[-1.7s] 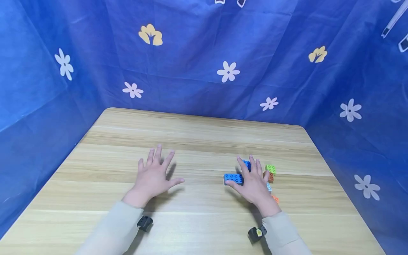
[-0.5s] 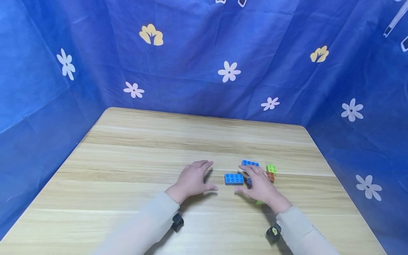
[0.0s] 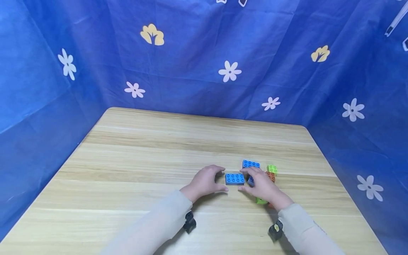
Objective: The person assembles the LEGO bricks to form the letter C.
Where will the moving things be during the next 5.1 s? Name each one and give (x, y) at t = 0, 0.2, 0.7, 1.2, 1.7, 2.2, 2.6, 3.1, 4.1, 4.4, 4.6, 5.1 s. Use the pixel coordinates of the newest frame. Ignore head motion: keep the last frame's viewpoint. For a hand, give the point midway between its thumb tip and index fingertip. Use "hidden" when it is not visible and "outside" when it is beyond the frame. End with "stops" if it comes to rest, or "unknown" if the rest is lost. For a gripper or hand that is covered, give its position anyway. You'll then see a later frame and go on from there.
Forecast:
long blue brick: (235, 179) (235, 179) (235, 179) (229, 177) (215, 177) (205, 181) (202, 183) stops
left hand: (216, 180) (217, 180) (219, 180) (212, 178) (198, 178) (187, 182) (184, 184) stops
right hand: (229, 180) (229, 180) (230, 179) (224, 178) (211, 178) (199, 182) (197, 185) (197, 185) (216, 176) (234, 175) (241, 177) (258, 188)

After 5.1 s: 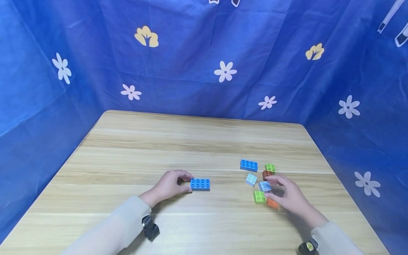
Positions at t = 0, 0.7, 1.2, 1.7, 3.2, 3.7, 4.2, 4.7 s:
orange square brick: (272, 203) (272, 203) (275, 198) (269, 186) (200, 180) (192, 181) stops
right hand: (256, 188) (264, 203) (267, 200) (259, 187) (190, 183) (181, 184) stops

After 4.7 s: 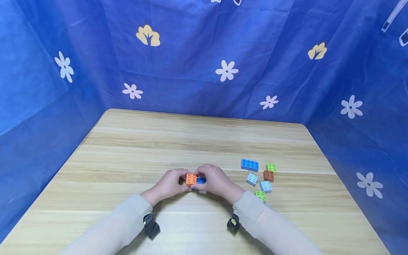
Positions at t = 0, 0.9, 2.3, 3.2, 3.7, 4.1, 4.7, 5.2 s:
lime green square brick: (260, 196) (260, 196) (260, 196) (260, 196) (260, 196) (258, 194) (241, 189) (221, 183)
right hand: (181, 183) (181, 183) (209, 179) (246, 191) (246, 197) (243, 196) (226, 190) (205, 185)

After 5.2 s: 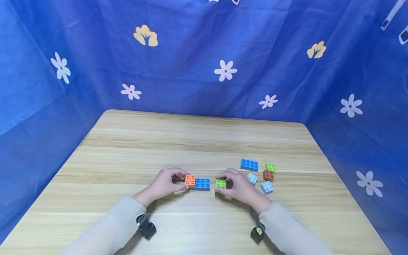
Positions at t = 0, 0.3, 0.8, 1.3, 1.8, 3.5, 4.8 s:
lime green square brick: (221, 183) (213, 182) (210, 181) stops
light blue square brick: (252, 178) (252, 178) (252, 178) (252, 178) (252, 178) (252, 179) (217, 171)
right hand: (205, 185) (198, 184) (195, 183) (195, 183) (195, 183) (241, 180) (205, 172)

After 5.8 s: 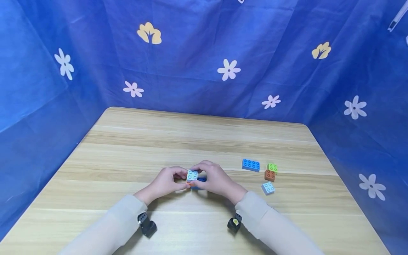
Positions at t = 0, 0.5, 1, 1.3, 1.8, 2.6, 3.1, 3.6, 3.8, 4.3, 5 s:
light blue square brick: (268, 188) (268, 188) (268, 188) (268, 188) (268, 188) (268, 188) (268, 188) (268, 188) (268, 188) (269, 189) (252, 184)
right hand: (179, 178) (179, 178) (179, 179) (179, 179) (180, 179) (208, 175) (232, 176) (250, 184) (253, 186) (254, 190) (238, 185)

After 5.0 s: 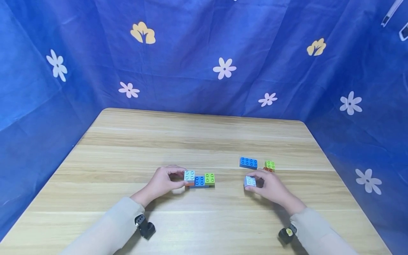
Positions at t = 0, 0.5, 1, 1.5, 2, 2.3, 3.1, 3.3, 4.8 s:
light blue square brick: (250, 182) (226, 176) (205, 174) (191, 173) stops
right hand: (236, 183) (210, 178) (189, 176) (175, 176) (173, 176) (173, 177) (174, 177) (174, 177) (247, 171)

